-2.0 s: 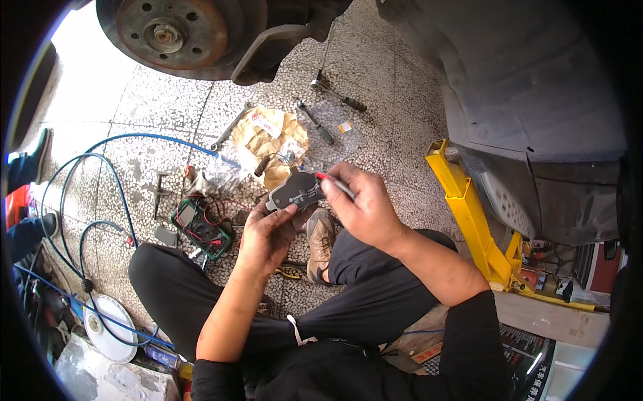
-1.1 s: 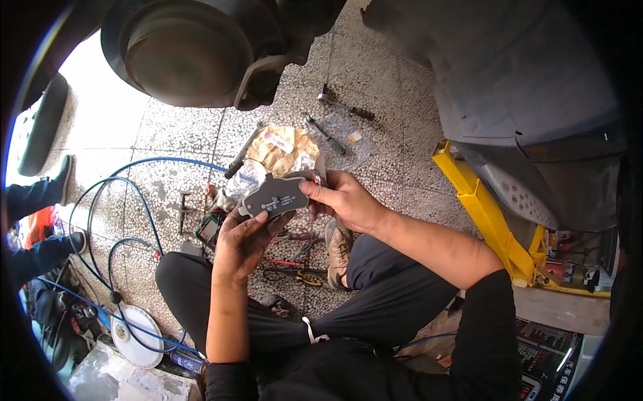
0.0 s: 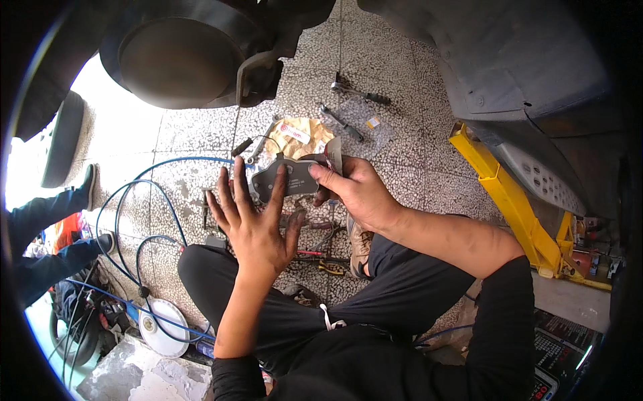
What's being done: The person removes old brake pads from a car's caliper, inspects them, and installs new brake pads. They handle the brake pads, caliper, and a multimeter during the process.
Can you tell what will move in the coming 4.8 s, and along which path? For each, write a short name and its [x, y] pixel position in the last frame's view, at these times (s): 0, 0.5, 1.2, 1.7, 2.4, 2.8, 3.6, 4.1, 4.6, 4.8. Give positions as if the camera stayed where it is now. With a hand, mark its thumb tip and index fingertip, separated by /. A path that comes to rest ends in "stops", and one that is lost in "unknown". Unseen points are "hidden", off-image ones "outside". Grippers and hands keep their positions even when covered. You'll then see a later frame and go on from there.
left hand: [299, 210]/[283, 168] [309, 215]/[291, 175] [298, 220]/[283, 181] [301, 226]/[286, 187] [291, 214]/[275, 176] [293, 213]/[277, 176] [302, 205]/[291, 166] [294, 204]/[276, 164] [294, 216]/[276, 176] [296, 206]/[276, 166]

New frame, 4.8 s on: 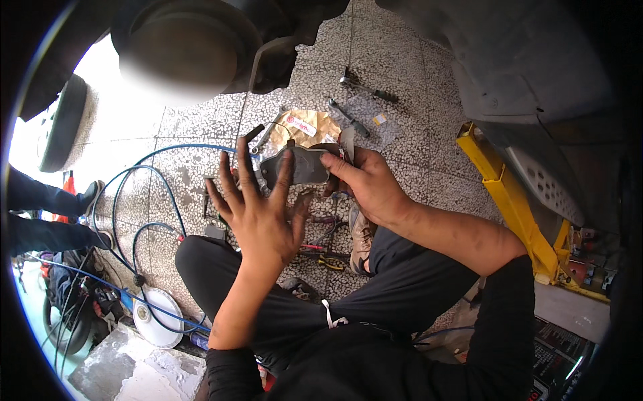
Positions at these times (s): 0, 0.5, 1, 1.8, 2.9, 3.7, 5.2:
gray brake pad with sensor wire: [297, 165] [299, 165] [298, 161] [302, 170] [314, 142] [307, 155] [306, 151]
red and black grease sachet: [348, 146] [351, 144] [350, 153] [354, 146] [340, 145] [334, 146] [361, 146]
left hand: [305, 197]/[289, 154] [303, 206]/[288, 163] [281, 212]/[249, 168] [276, 194]/[261, 176] [340, 181]/[317, 150] [307, 184]/[314, 148] [239, 209]/[260, 168]
right hand: [327, 156]/[318, 164] [330, 156]/[321, 162] [336, 152]/[326, 157] [332, 156]/[325, 161] [333, 153]/[331, 142] [322, 153]/[324, 153] [344, 144]/[334, 138]

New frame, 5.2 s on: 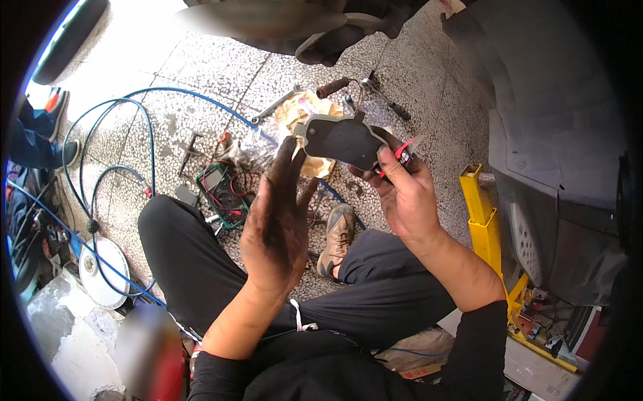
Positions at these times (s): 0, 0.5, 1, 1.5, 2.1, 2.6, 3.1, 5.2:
gray brake pad with sensor wire: [341, 140] [343, 143] [339, 147] [338, 149] [332, 161] [332, 155] [333, 157] [338, 175]
red and black grease sachet: [401, 156] [409, 161] [407, 167] [403, 164] [391, 164] [395, 162] [394, 163] [396, 179]
left hand: [253, 183]/[286, 141] [236, 175]/[298, 138] [253, 181]/[274, 130] [302, 183]/[289, 129] [285, 192]/[270, 159] [301, 200]/[286, 148] [306, 199]/[287, 149] [260, 31]/[353, 30]
right hand: [386, 148]/[375, 138] [383, 158]/[378, 132] [379, 163]/[373, 137] [379, 161]/[371, 136] [367, 162]/[358, 160] [371, 160]/[363, 145] [369, 160]/[360, 153] [377, 186]/[347, 163]

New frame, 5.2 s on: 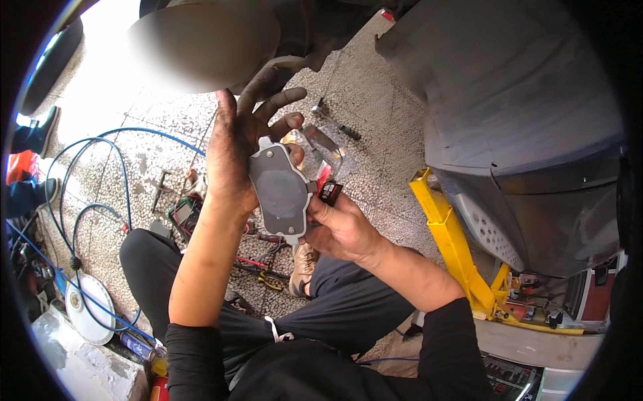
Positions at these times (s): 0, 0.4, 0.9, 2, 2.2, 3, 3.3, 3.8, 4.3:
gray brake pad with sensor wire: [279, 190] [305, 173] [352, 137] [319, 155] [324, 153] [331, 155] [335, 143] [309, 168] [304, 173]
red and black grease sachet: [328, 187] [353, 181] [390, 155] [355, 167] [359, 170] [361, 177] [365, 165] [339, 169] [331, 172]
left hand: [209, 86]/[280, 74] [214, 66]/[282, 51] [232, 175]/[303, 177] [236, 174]/[301, 190] [240, 169]/[306, 188] [236, 167]/[308, 182] [249, 180]/[288, 171] [272, 240]/[296, 211] [286, 239]/[304, 208]
right hand: [311, 195]/[287, 181] [332, 196]/[313, 167] [373, 164]/[356, 134] [330, 183]/[323, 157] [331, 185]/[328, 157] [324, 192]/[335, 144] [337, 175]/[337, 146] [325, 171]/[319, 175] [316, 182]/[309, 176]

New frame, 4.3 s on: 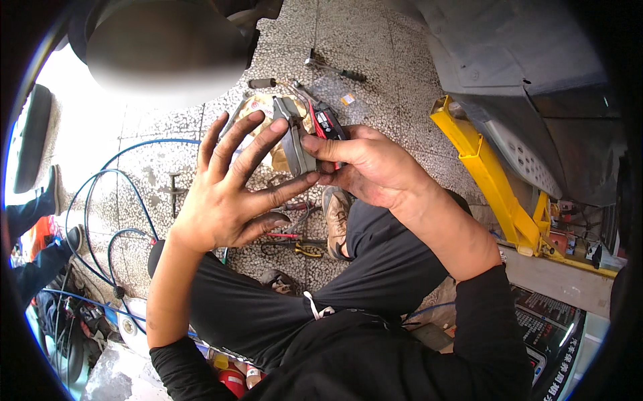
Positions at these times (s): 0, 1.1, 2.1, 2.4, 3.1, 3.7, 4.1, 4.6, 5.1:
gray brake pad with sensor wire: [294, 137] [294, 137] [288, 141] [290, 141] [297, 121] [305, 100] [302, 113] stops
red and black grease sachet: [327, 127] [326, 127] [317, 132] [324, 130] [333, 114] [350, 109] [344, 118] [334, 122] [338, 120]
left hand: [292, 219]/[306, 177] [285, 225]/[298, 180] [258, 196]/[303, 189] [267, 216]/[296, 195] [244, 220]/[244, 155] [210, 158]/[288, 154] [216, 159]/[295, 157] [216, 162]/[288, 157] [218, 164]/[293, 160]
right hand: [311, 144]/[301, 138] [310, 141]/[301, 138] [302, 146]/[295, 149] [305, 140]/[299, 141] [312, 127]/[309, 130] [321, 131]/[310, 109] [316, 148]/[305, 120] [310, 150]/[300, 120] [312, 153]/[303, 116]

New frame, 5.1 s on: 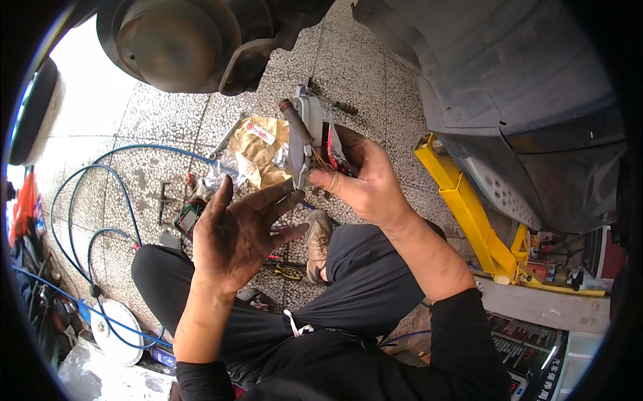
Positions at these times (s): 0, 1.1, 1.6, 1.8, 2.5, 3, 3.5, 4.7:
gray brake pad with sensor wire: [304, 140] [308, 142] [309, 144] [306, 144] [303, 150] [300, 150] [295, 151] [274, 153]
red and black grease sachet: [336, 150] [338, 138] [335, 140] [332, 141] [327, 143] [324, 143] [319, 146] [302, 156]
left hand: [223, 177]/[291, 181] [301, 237]/[281, 180] [292, 222]/[295, 181] [297, 232]/[304, 192] [279, 218]/[287, 170] [287, 226]/[298, 183] [282, 223]/[294, 189] [198, 201]/[207, 185]
right hand: [310, 176]/[305, 143] [322, 141]/[317, 146] [321, 142]/[314, 153] [319, 145]/[313, 154] [313, 150]/[310, 157] [310, 152]/[306, 156] [307, 155]/[303, 158] [279, 177]/[276, 164]

